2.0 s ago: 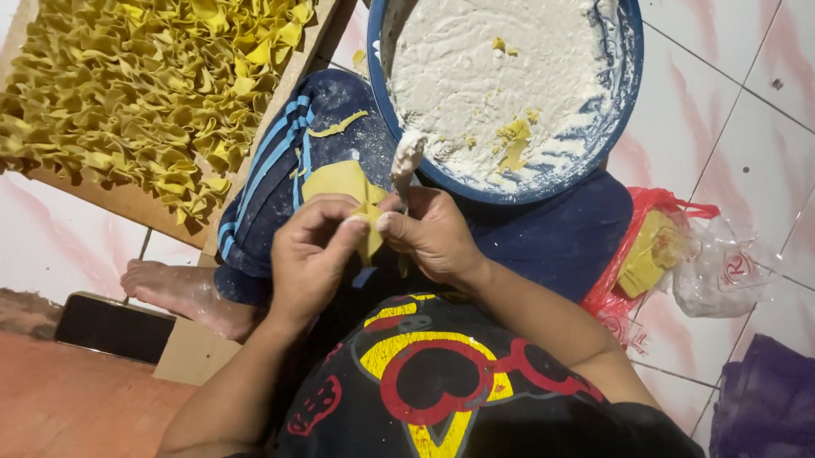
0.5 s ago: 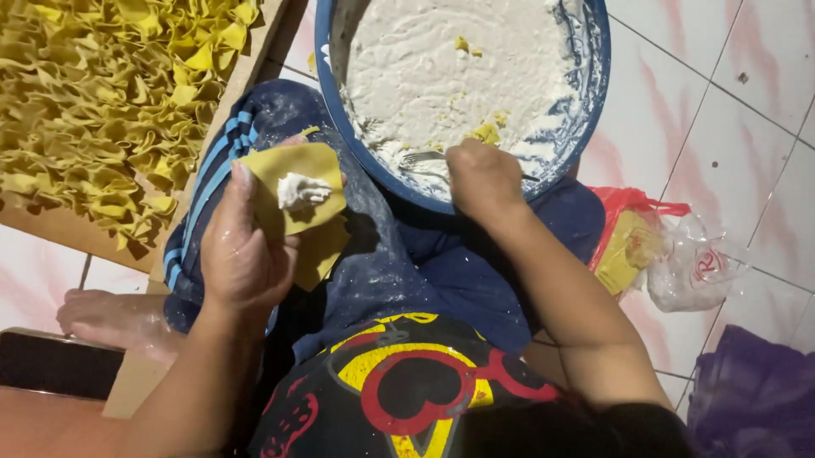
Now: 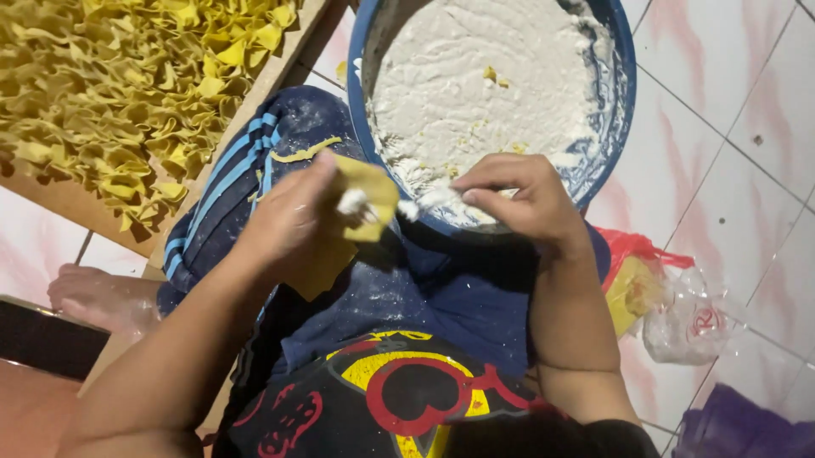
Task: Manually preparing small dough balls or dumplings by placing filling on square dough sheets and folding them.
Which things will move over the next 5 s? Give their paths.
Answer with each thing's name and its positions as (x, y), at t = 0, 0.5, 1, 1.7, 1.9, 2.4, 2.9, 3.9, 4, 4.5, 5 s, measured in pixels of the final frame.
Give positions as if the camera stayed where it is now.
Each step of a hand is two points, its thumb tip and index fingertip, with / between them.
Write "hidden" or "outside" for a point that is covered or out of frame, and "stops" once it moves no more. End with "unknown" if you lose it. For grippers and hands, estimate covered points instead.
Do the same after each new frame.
metal fork: (439, 198) (440, 193) (432, 232) (483, 236) (456, 236) (478, 178) (449, 193) (468, 171) (470, 171) (479, 169) (479, 168)
yellow dough wrapper: (354, 201) (367, 205) (393, 215) (414, 214) (409, 216) (420, 197) (413, 194) (167, 169) (167, 170) hidden hidden
left hand: (359, 149)/(364, 181) (329, 147)/(364, 182) (389, 167)/(390, 232) (403, 212)/(409, 185) (408, 214)/(410, 186) (415, 207)/(414, 182) (409, 211)/(417, 168) (159, 170)/(152, 170) (153, 173)/(142, 175) (153, 178)/(163, 176) (169, 148)/(164, 142)
right hand: (464, 198)/(457, 189) (442, 195)/(439, 172) (396, 223)/(409, 213) (421, 209)/(422, 205) (413, 212)/(412, 205) (443, 194)/(435, 188) (413, 199)/(417, 191) (430, 185)/(432, 176) (433, 183)/(435, 174) (452, 187)/(446, 173) (452, 188)/(446, 174)

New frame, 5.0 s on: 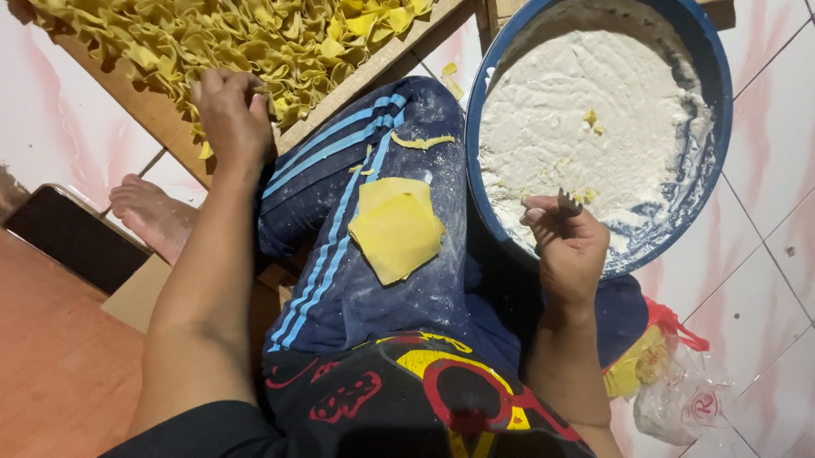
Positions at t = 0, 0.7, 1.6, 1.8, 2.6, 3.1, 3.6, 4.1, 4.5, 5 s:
metal fork: (567, 207) (550, 185) (539, 203) (521, 205) (524, 213) (507, 218) (506, 252) (570, 246) (525, 257) (553, 235)
yellow dough wrapper: (397, 235) (397, 235) (397, 235) (394, 230) (419, 187) (453, 188) (479, 221) (493, 216) (479, 232) (495, 230)
left hand: (258, 92)/(256, 85) (269, 127)/(267, 124) (377, 236)/(380, 231) (388, 277)/(406, 262) (393, 161)/(411, 153) (416, 153)/(448, 157) (489, 180)/(503, 228) (468, 202)/(486, 194) (482, 226)/(489, 205) (497, 233)/(505, 213)
right hand: (532, 218)/(533, 204) (542, 211)/(544, 191) (555, 224)/(551, 210) (531, 222)/(528, 224) (537, 231)/(534, 219) (519, 240)/(525, 232) (509, 222)/(503, 225) (523, 215)/(526, 211) (496, 235)/(503, 221) (500, 246)/(513, 229)

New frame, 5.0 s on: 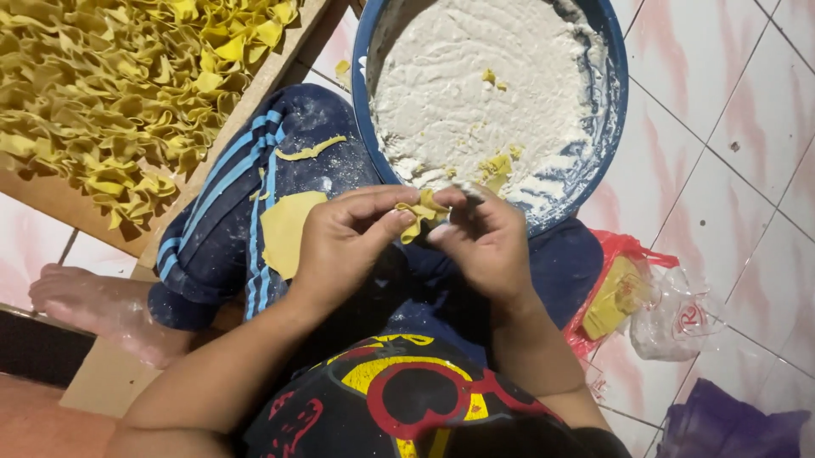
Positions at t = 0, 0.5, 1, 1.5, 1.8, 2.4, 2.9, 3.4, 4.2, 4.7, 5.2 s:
metal fork: (469, 204) (439, 197) (476, 179) (477, 179) (478, 178) (481, 191) (463, 200) (419, 187) (425, 223) (448, 235) (477, 183)
yellow dough wrapper: (422, 212) (418, 211) (152, 170) hidden hidden hidden hidden hidden hidden hidden hidden
yellow dough wrapper: hidden hidden (308, 228) (308, 228) (308, 228) (317, 227) (279, 194) (398, 194) (390, 224) (413, 222) (423, 217)
left hand: (412, 218)/(414, 196) (408, 226)/(418, 186) (158, 167)/(145, 171) (148, 170)/(130, 173) (126, 161)/(116, 159) (333, 251)/(327, 230) (236, 180)/(249, 193) (353, 170)/(390, 161) (387, 173)/(421, 183) (398, 219)/(409, 195) (405, 220)/(410, 196)
right hand: (421, 230)/(430, 209) (418, 218)/(420, 203) (443, 196)/(443, 184) (445, 197)/(444, 187) (459, 202)/(450, 185) (498, 206)/(498, 204) (478, 208)/(481, 214) (439, 213)/(439, 196) (398, 216)/(410, 183) (411, 229)/(417, 213) (448, 202)/(442, 199)

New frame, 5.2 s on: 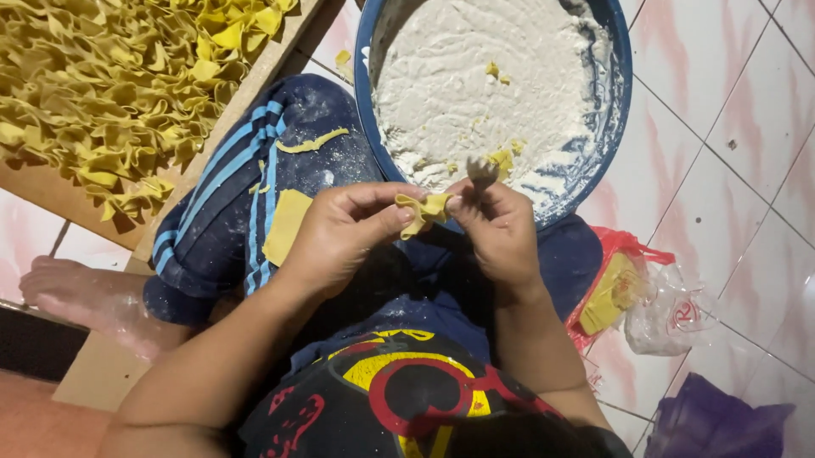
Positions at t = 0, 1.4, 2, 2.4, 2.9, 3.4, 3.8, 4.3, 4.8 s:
metal fork: (480, 178) (478, 174) (485, 188) (482, 201) (458, 188) (426, 174) (386, 175) (404, 171) (387, 176)
yellow dough wrapper: hidden (321, 229) (321, 229) (321, 229) (318, 229) (323, 202) (324, 195) (312, 175) (337, 186)
stack of yellow dough sheets: (287, 226) (287, 226) (287, 226) (287, 226) (320, 228) (328, 210) (331, 206) (350, 202) (348, 197)
left hand: (407, 214)/(412, 190) (170, 164)/(152, 161) (306, 257)/(303, 239) (334, 284)/(347, 260) (343, 263)/(343, 259) (340, 228)/(338, 232) (342, 220)/(344, 220) (312, 193)/(310, 190) (363, 215)/(361, 212)
right hand: (450, 197)/(444, 193) (450, 195)/(448, 184) (505, 205)/(503, 199) (503, 213)/(496, 211) (471, 196)/(468, 196) (439, 203)/(439, 196) (365, 226)/(384, 213) (384, 211)/(399, 204) (370, 227)/(378, 216)

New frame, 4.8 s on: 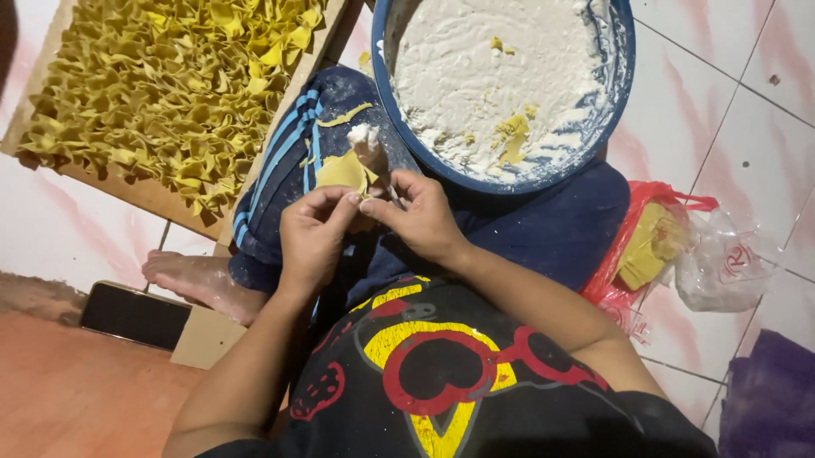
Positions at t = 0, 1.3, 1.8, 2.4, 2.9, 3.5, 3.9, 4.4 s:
metal fork: (373, 158) (401, 160) (377, 168) (380, 174) (397, 162) (374, 185) (410, 168) (392, 199)
yellow dough wrapper: (341, 178) (285, 187) (342, 181) (342, 182) (269, 184) (365, 183) (331, 171) (374, 216)
stack of yellow dough sheets: (344, 183) (356, 188) (346, 185) (347, 185) (293, 206) stops
left hand: (357, 197)/(356, 195) (256, 185)/(260, 184) (362, 204)/(370, 215) (365, 209)/(365, 211) (222, 175)/(242, 159) (320, 171)/(345, 155) (268, 155)/(301, 141) (363, 168)/(389, 189)
right hand: (362, 208)/(370, 197) (398, 195)/(402, 192) (370, 209)/(376, 207) (372, 212)/(376, 213) (393, 192)/(392, 194) (397, 195)/(390, 179) (430, 187)/(419, 171) (393, 198)/(387, 180)

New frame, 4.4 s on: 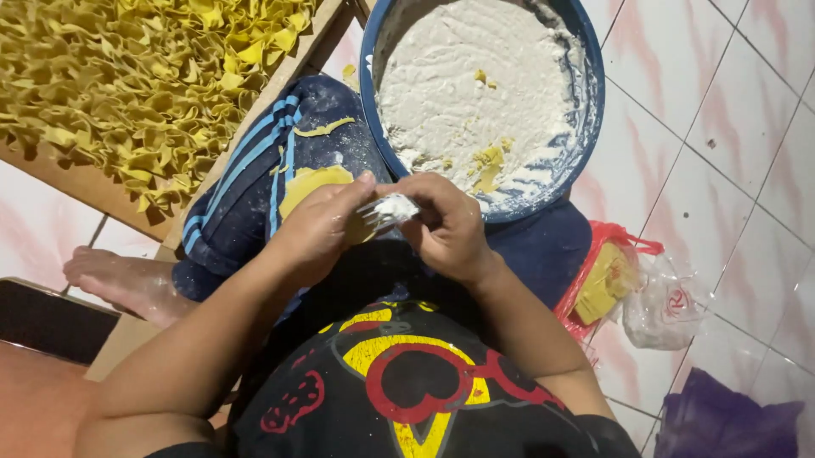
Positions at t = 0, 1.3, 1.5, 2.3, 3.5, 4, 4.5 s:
metal fork: (396, 209) (440, 186) (434, 184) (413, 179) (420, 181) (431, 177) (426, 173)
yellow dough wrapper: (363, 225) (404, 201) (404, 191) (110, 211) hidden hidden hidden
wooden tray of dumplings: (134, 79) (134, 79) (134, 79) (134, 79) (134, 79) (145, 113) (118, 108)
left hand: (364, 176)/(385, 200) (390, 209)/(395, 186) (391, 208)/(402, 179) (112, 211)/(100, 215) (115, 214)/(112, 223) (94, 222)/(103, 219) (133, 202)/(141, 202)
right hand: (396, 208)/(392, 191) (413, 212)/(420, 198) (399, 208)/(413, 198) (399, 198)/(393, 183) (400, 197)/(400, 198) (416, 189)/(416, 197) (408, 186)/(409, 197)

